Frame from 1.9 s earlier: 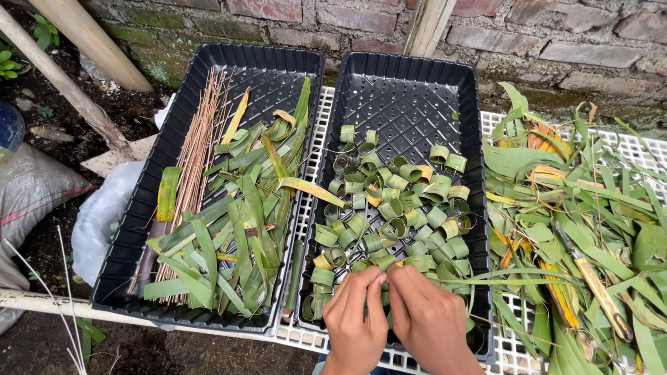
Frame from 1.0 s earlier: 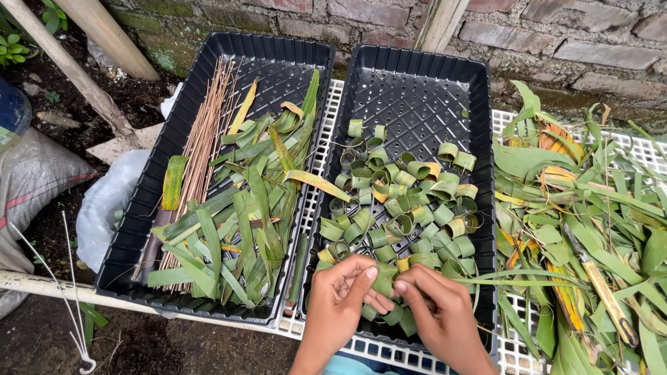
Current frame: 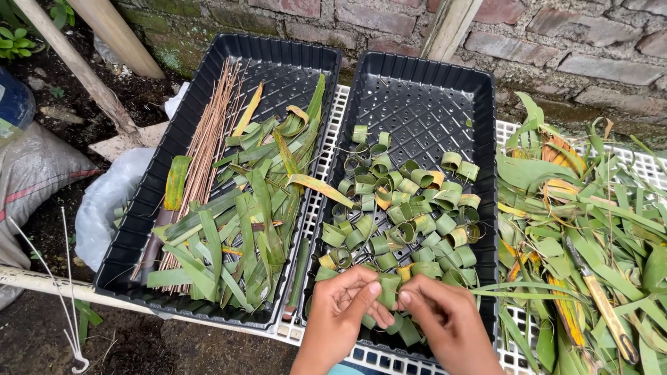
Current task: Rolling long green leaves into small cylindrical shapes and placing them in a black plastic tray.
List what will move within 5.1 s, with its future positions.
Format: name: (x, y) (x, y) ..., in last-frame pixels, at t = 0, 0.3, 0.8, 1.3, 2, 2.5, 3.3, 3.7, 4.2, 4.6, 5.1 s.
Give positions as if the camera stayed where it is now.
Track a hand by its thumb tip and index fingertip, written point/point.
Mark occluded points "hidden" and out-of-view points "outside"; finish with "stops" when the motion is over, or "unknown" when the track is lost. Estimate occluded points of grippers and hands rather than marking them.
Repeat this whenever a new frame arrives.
rolled green leaf: (389, 291) (388, 295) (394, 294) (397, 280) (400, 295) (394, 293) (397, 282) (404, 271) (385, 265) stops
left hand: (382, 285)/(385, 295) (382, 289)/(384, 299) (387, 288)/(393, 299) (398, 298)/(396, 310) (396, 294)/(406, 302) (392, 294)/(402, 299) (387, 282)/(393, 278) (388, 271)/(397, 270) (384, 264)/(383, 273) (379, 260)/(385, 267) (367, 275)/(379, 264)
right hand: (399, 297)/(396, 313) (407, 301)/(404, 306) (408, 301)/(405, 308) (410, 289)/(419, 306) (405, 301)/(411, 297) (398, 299)/(407, 299) (405, 288)/(407, 294) (414, 277)/(417, 285) (408, 282)/(396, 269) (412, 282)/(396, 268) (429, 278)/(428, 256)

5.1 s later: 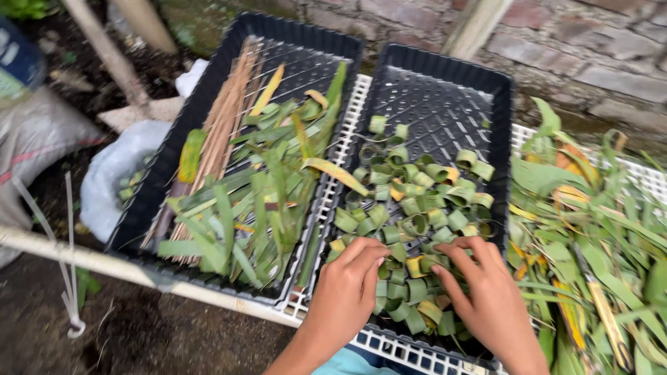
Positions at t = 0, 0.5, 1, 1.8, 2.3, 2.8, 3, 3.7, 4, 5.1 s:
green leaf strip: (224, 214) (224, 214) (224, 214) (224, 214) (237, 221) (234, 218) (238, 206) (310, 240) (370, 248) (425, 284)
left hand: (378, 262)/(390, 252) (257, 251)/(257, 236) (227, 232)/(225, 212) (186, 216)/(185, 198) (237, 247)/(230, 230) (222, 243)/(222, 238) (232, 238)/(240, 235) (320, 211)/(323, 205) (380, 247)/(382, 245) (412, 269)/(420, 244)
right hand: (436, 270)/(437, 249) (300, 256)/(296, 242) (252, 213)/(238, 184) (272, 171)/(271, 165) (258, 215)/(238, 209) (257, 207)/(256, 204) (266, 187)/(259, 177) (352, 233)/(346, 215) (397, 217)/(397, 210) (423, 289)/(422, 267)

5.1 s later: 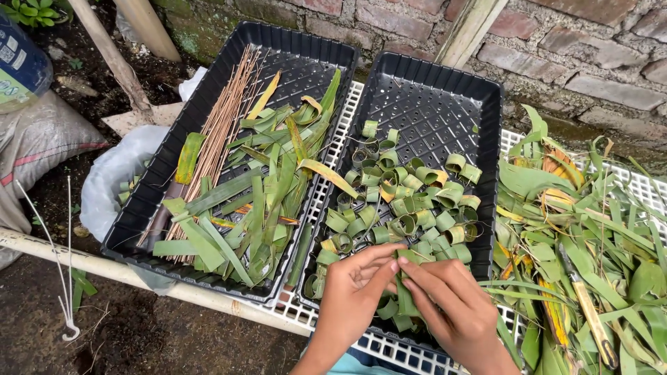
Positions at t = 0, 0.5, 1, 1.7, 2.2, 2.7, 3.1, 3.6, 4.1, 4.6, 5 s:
green leaf strip: (407, 279) (410, 272) (413, 262) (409, 255) (394, 247) (379, 241) (394, 241) (395, 238) (402, 252) (389, 266) (389, 277)
left hand: (397, 266)/(406, 243) (398, 274)/(408, 252) (396, 271)/(399, 255) (402, 266)/(408, 255) (391, 260)/(392, 252) (378, 252)/(383, 246) (390, 254)/(390, 245) (393, 254)/(392, 243) (394, 263)/(404, 260) (381, 262)/(390, 269) (383, 276)/(390, 269)
right hand: (407, 284)/(405, 263) (409, 294)/(421, 290) (412, 271)/(421, 278) (404, 266)/(412, 271) (406, 260)/(405, 254) (430, 246)/(448, 228) (433, 252)/(442, 240) (412, 260)/(402, 257) (413, 268)/(416, 290) (402, 280)/(393, 284) (399, 282)/(393, 291)

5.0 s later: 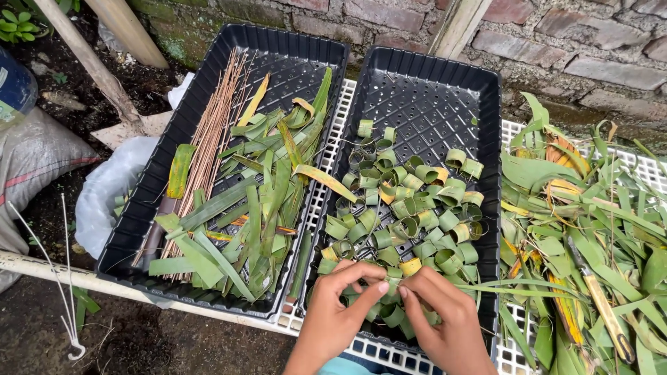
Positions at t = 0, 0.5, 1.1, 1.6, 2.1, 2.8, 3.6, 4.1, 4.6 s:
long green leaf strip: hidden hidden hidden hidden hidden hidden hidden (258, 239) (234, 230)
wide dark green leaf strip: (218, 204) (218, 204) (218, 204) (218, 204) (218, 204) (231, 219) (249, 224) (182, 212) (184, 216)
left hand: (386, 285)/(392, 276) (388, 292)/(396, 297) (391, 290)/(394, 291) (384, 280)/(396, 270) (212, 252)/(224, 241) (233, 264)/(232, 254) (209, 251)/(213, 244) (141, 256)/(144, 239) (179, 255)/(173, 235)
right hand: (402, 291)/(397, 299) (393, 303)/(398, 311) (464, 269)/(470, 274) (519, 274)/(527, 285) (417, 251)/(422, 226) (272, 207)/(271, 208) (266, 209)/(267, 196) (272, 234)/(255, 218) (252, 200)/(250, 199)

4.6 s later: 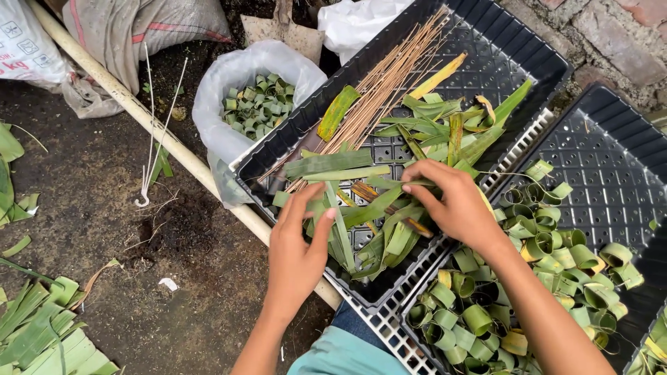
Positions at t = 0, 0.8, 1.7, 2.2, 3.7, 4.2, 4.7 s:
long green leaf strip: (373, 208) (393, 205) (477, 316) (342, 163) (346, 189) stops
left hand: (329, 212)/(325, 186) (384, 197)/(388, 194) (485, 306)/(487, 297) (359, 209)/(355, 187) (533, 354)/(536, 342) (525, 345)/(533, 345) (521, 354)/(530, 342)
right hand: (405, 189)/(402, 186) (415, 185)/(409, 178) (519, 299)/(516, 292) (428, 204)/(413, 197) (555, 353)/(547, 331) (550, 360)/(553, 335) outside/(548, 357)

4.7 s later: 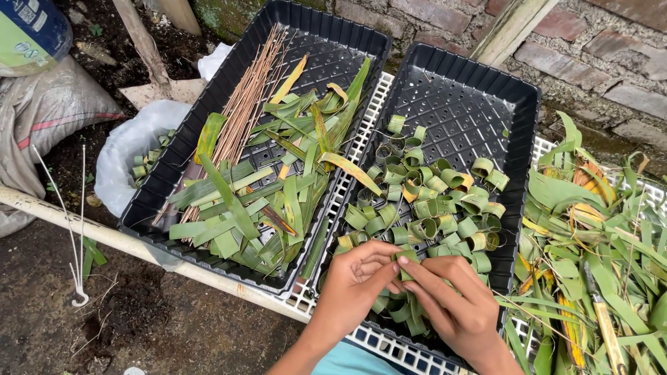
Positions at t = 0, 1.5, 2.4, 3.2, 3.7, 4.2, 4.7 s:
green leaf strip: (406, 262) (407, 262) (414, 263) (402, 252) (428, 272) (447, 283) (452, 272)
left hand: (402, 269)/(407, 257) (398, 272)/(399, 271) (407, 273)/(409, 265) (394, 258)/(401, 254) (426, 277)/(434, 266) (446, 285)/(451, 283) (450, 277)/(452, 274)
right hand: (409, 281)/(406, 258) (411, 268)/(406, 266) (415, 268)/(408, 270) (503, 308)/(502, 298) (500, 320)/(503, 300) (503, 307)/(508, 302) (603, 294)/(594, 285)

